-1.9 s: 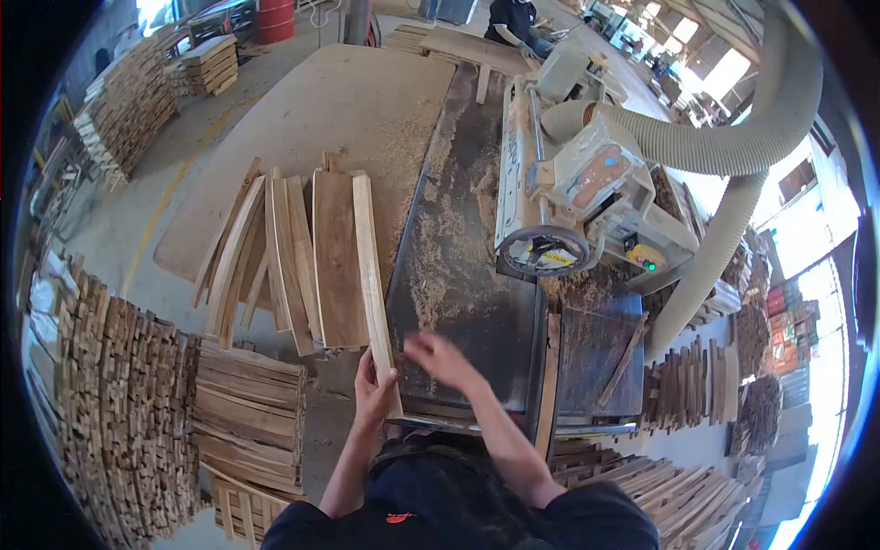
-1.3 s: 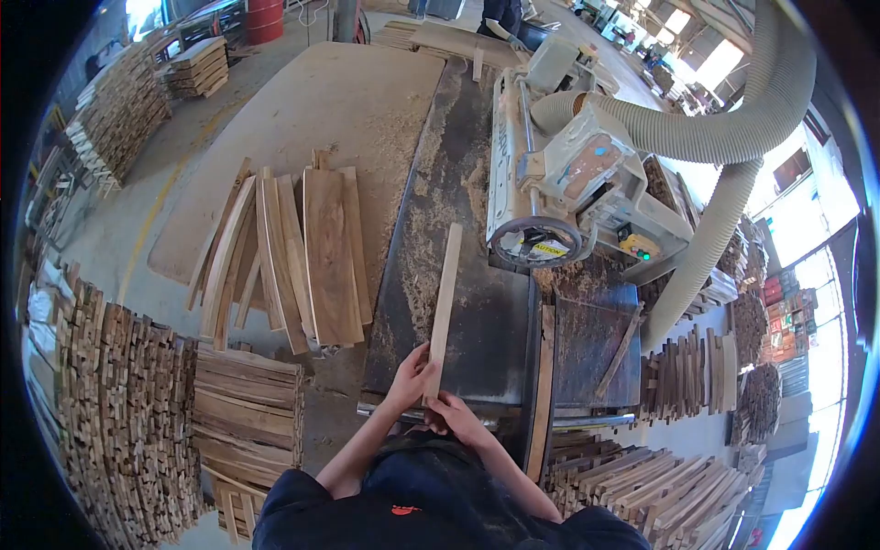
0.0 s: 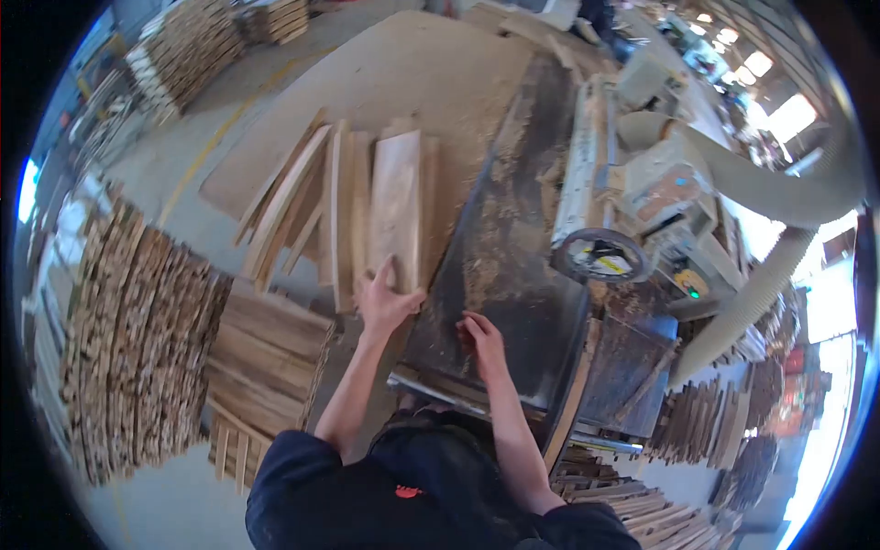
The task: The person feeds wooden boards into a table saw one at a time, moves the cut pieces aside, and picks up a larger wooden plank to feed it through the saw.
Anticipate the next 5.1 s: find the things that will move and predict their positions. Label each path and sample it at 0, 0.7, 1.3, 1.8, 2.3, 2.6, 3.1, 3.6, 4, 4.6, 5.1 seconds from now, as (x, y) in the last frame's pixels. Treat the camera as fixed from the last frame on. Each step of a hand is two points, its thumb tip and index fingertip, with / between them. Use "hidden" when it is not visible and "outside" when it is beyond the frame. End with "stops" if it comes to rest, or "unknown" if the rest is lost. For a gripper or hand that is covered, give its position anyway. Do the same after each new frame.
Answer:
wide plank with a dark knot: (396, 210) (391, 284) (530, 382) (554, 382) (568, 333) (571, 314) (565, 300) (566, 302) (567, 301) (570, 292) hidden
rough bark-edged wooden strip: hidden hidden (405, 205) (405, 205) (405, 205) (405, 205) (405, 205) (395, 231) (417, 310) (442, 314) (460, 316)
left hand: (414, 295)/(387, 259) (394, 358)/(370, 324) (497, 429)/(482, 390) (530, 421)/(510, 386) (564, 373)/(531, 342) (572, 342)/(543, 312) (465, 255)/(459, 239) (391, 267)/(408, 267) (430, 356)/(430, 356) (462, 367)/(452, 361) (454, 374)/(452, 369)
right hand: (468, 318)/(463, 312) (428, 385)/(435, 362) (497, 448)/(495, 441) (526, 449)/(495, 456) (538, 399)/(522, 405) (549, 368)/(537, 375) (568, 333)/(557, 341) (568, 331)/(557, 341) (567, 330)/(550, 337) (571, 305)/(559, 314) (544, 319)/(525, 333)

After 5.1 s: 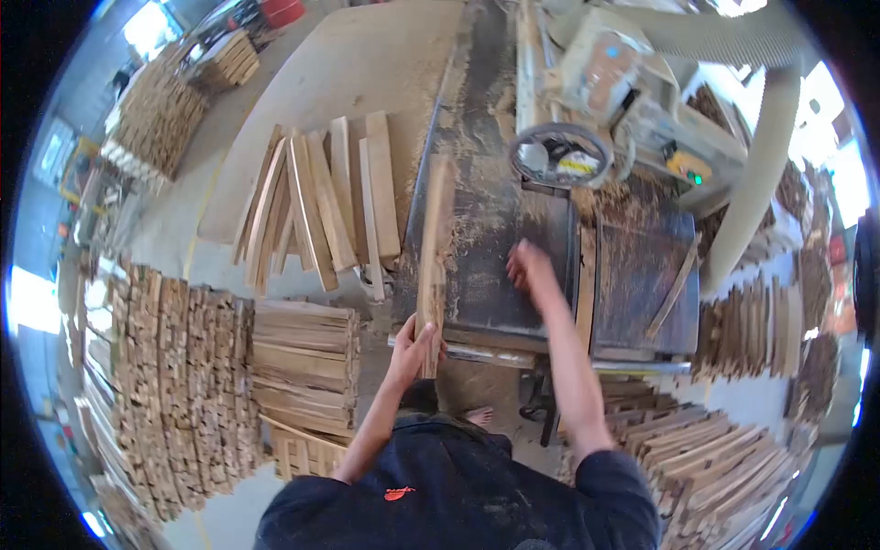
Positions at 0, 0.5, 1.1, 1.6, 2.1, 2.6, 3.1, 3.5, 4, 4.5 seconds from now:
rough bark-edged wooden strip: (435, 261) (462, 189) hidden hidden hidden hidden hidden hidden hidden hidden
thin pale wooden slat: (370, 217) (370, 217) (355, 189) (431, 216) (399, 47) (399, 47) hidden hidden hidden hidden
flat tan wooden board: (382, 183) (382, 183) (382, 183) (382, 183) (382, 183) (378, 167) (420, 234) (518, 308) (553, 269) (557, 230)
left hand: (432, 317)/(434, 314) (401, 266)/(389, 250) (366, 270)/(355, 244) (413, 276)/(413, 255) (343, 258)/(343, 250) (342, 286)/(345, 280) (375, 281)/(372, 270) (522, 343)/(519, 316) (561, 292)/(559, 271) (566, 226)/(566, 208)
right hand: (521, 241)/(509, 262) (461, 246)/(458, 257) (368, 242)/(376, 234) (414, 306)/(424, 301) (429, 22)/(422, 18) (366, 239)/(368, 211) (435, 293)/(438, 282) (493, 411)/(490, 403) (541, 368)/(521, 374) (551, 298)/(537, 308)

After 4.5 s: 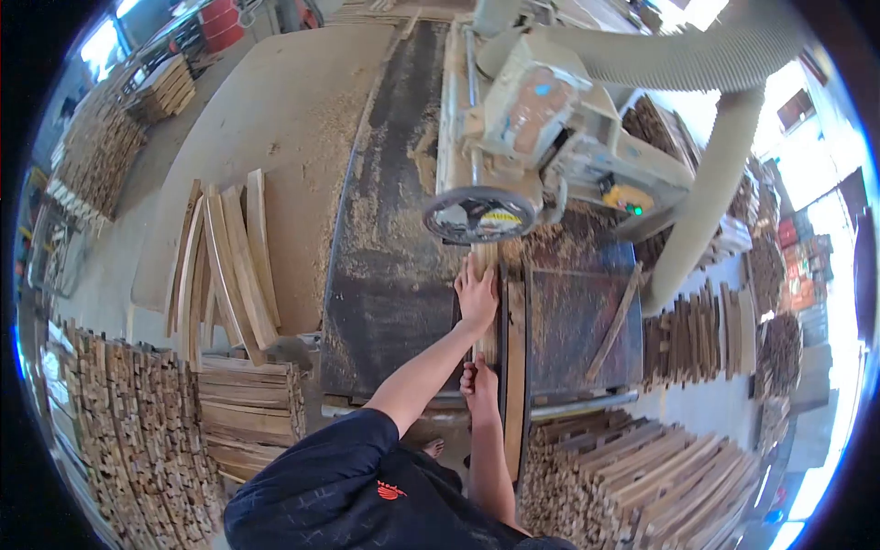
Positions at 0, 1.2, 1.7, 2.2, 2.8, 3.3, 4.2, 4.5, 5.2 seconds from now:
square-edged light wooden batten: (230, 279) (245, 322) (462, 364) (486, 340) (426, 344) (416, 339) (419, 347) (421, 346) (417, 363)
left hand: (492, 280)/(491, 261) (258, 379)/(271, 380) (444, 433)/(439, 412) (486, 402)/(490, 375) (394, 417)/(383, 400) (391, 418)/(378, 406) (403, 418)/(392, 404) (406, 416)/(397, 405) (404, 423)/(397, 404)
right hand: (481, 355)/(467, 368) (427, 398)/(422, 400) (430, 461)/(435, 440) (482, 432)/(466, 433) (502, 434)/(523, 425) (503, 429)/(531, 398) (517, 478)/(535, 477) (519, 479)/(534, 483) (509, 468)/(506, 463)

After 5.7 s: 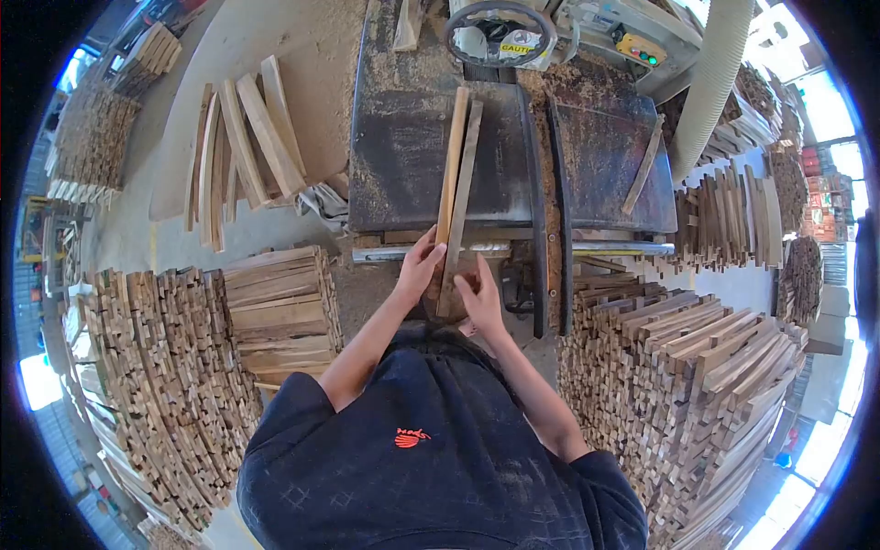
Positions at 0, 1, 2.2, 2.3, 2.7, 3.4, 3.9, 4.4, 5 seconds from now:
square-edged light wooden batten: (450, 186) (377, 127) hidden hidden hidden hidden hidden hidden hidden
thick pale wooden board: (270, 136) (270, 136) (255, 110) (256, 114) (266, 136) (281, 153) (312, 151) (327, 170) (322, 159)
long flat brown wooden slat: (461, 206) (405, 134) (406, 156) stops
sawn tapered wooden board: (408, 23) (408, 23) (420, 49) (442, 94) (499, 165) (504, 121) (502, 113) stops
left hand: (443, 244)/(436, 224) (370, 179)/(378, 171) (288, 137)/(266, 125) (286, 140)/(266, 126) (253, 141)/(263, 128) (272, 153)/(288, 143) (294, 158)/(318, 167) (306, 184)/(330, 192) (296, 173)/(336, 158)
right hand: (458, 280)/(466, 255) (383, 211)/(393, 182) (426, 110)/(437, 94) (445, 170)/(456, 149) (499, 244)/(508, 223) (497, 135)/(505, 125) (496, 125)/(502, 114) (501, 153)/(498, 149) (500, 142)/(501, 147)

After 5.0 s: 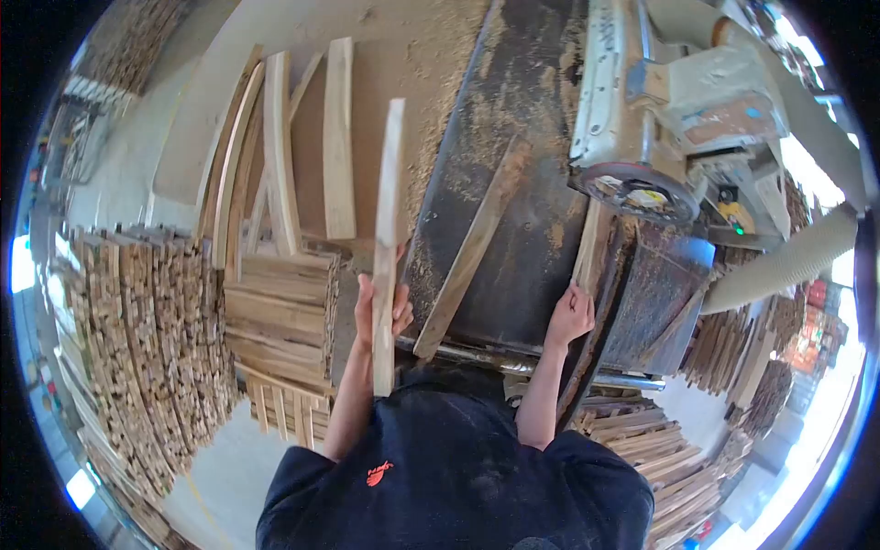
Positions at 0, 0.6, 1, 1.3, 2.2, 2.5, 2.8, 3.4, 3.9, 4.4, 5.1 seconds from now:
thick pale wooden board: (386, 247) (378, 258) (396, 259) (384, 268) (389, 255) (485, 260) (536, 288) (583, 285) (603, 244) stops
sawn tapered wooden board: (591, 250) (596, 235) (604, 210) hidden hidden hidden hidden hidden hidden hidden hidden
left hand: (355, 274)/(403, 251) (360, 304)/(377, 274) (384, 301)/(397, 273) (387, 290)/(385, 255) (393, 290)/(397, 245) (439, 303)/(446, 282) (369, 219)/(348, 187) (359, 206)/(344, 182) (359, 206)/(341, 183) (356, 204)/(340, 186) (353, 201)/(339, 189)
right hand: (574, 282)/(573, 289) (588, 255)/(591, 258) (588, 211)/(590, 216) (696, 173)/(694, 185) (505, 239)/(481, 237) (490, 320)/(511, 304) (516, 356)/(547, 348) (552, 350)/(561, 340) (585, 270)/(590, 258) (587, 259)/(596, 245) (582, 269)/(592, 254)

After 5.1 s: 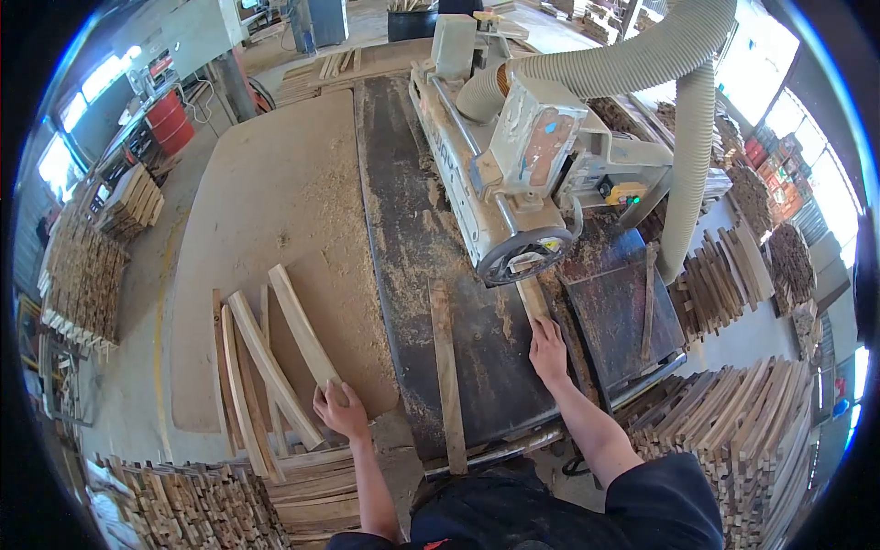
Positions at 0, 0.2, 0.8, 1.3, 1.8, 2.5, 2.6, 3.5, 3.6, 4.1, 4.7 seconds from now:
pale wooden board with grain streak: (304, 334) (304, 334) (304, 334) (306, 341) (365, 346) (405, 345) (405, 344) (404, 342) (407, 344) (513, 384) (535, 394)
left hand: (343, 386)/(329, 381) (342, 386)/(329, 382) (345, 385)/(330, 383) (339, 382)/(321, 375) (385, 384)/(387, 380) (450, 378)/(424, 375) (450, 377)/(424, 375) (442, 382)/(423, 376) (441, 394)/(426, 384) (519, 444)/(507, 425) (549, 448)/(537, 425)
right hand: (536, 336)/(534, 321) (535, 335)/(534, 322) (539, 343)/(536, 331) (539, 343)/(538, 337) (538, 345)/(535, 340) (539, 350)/(534, 347) (539, 350)/(534, 348) (486, 300)/(492, 300) (479, 336)/(485, 338) (541, 444)/(526, 446) (550, 482)/(569, 443)

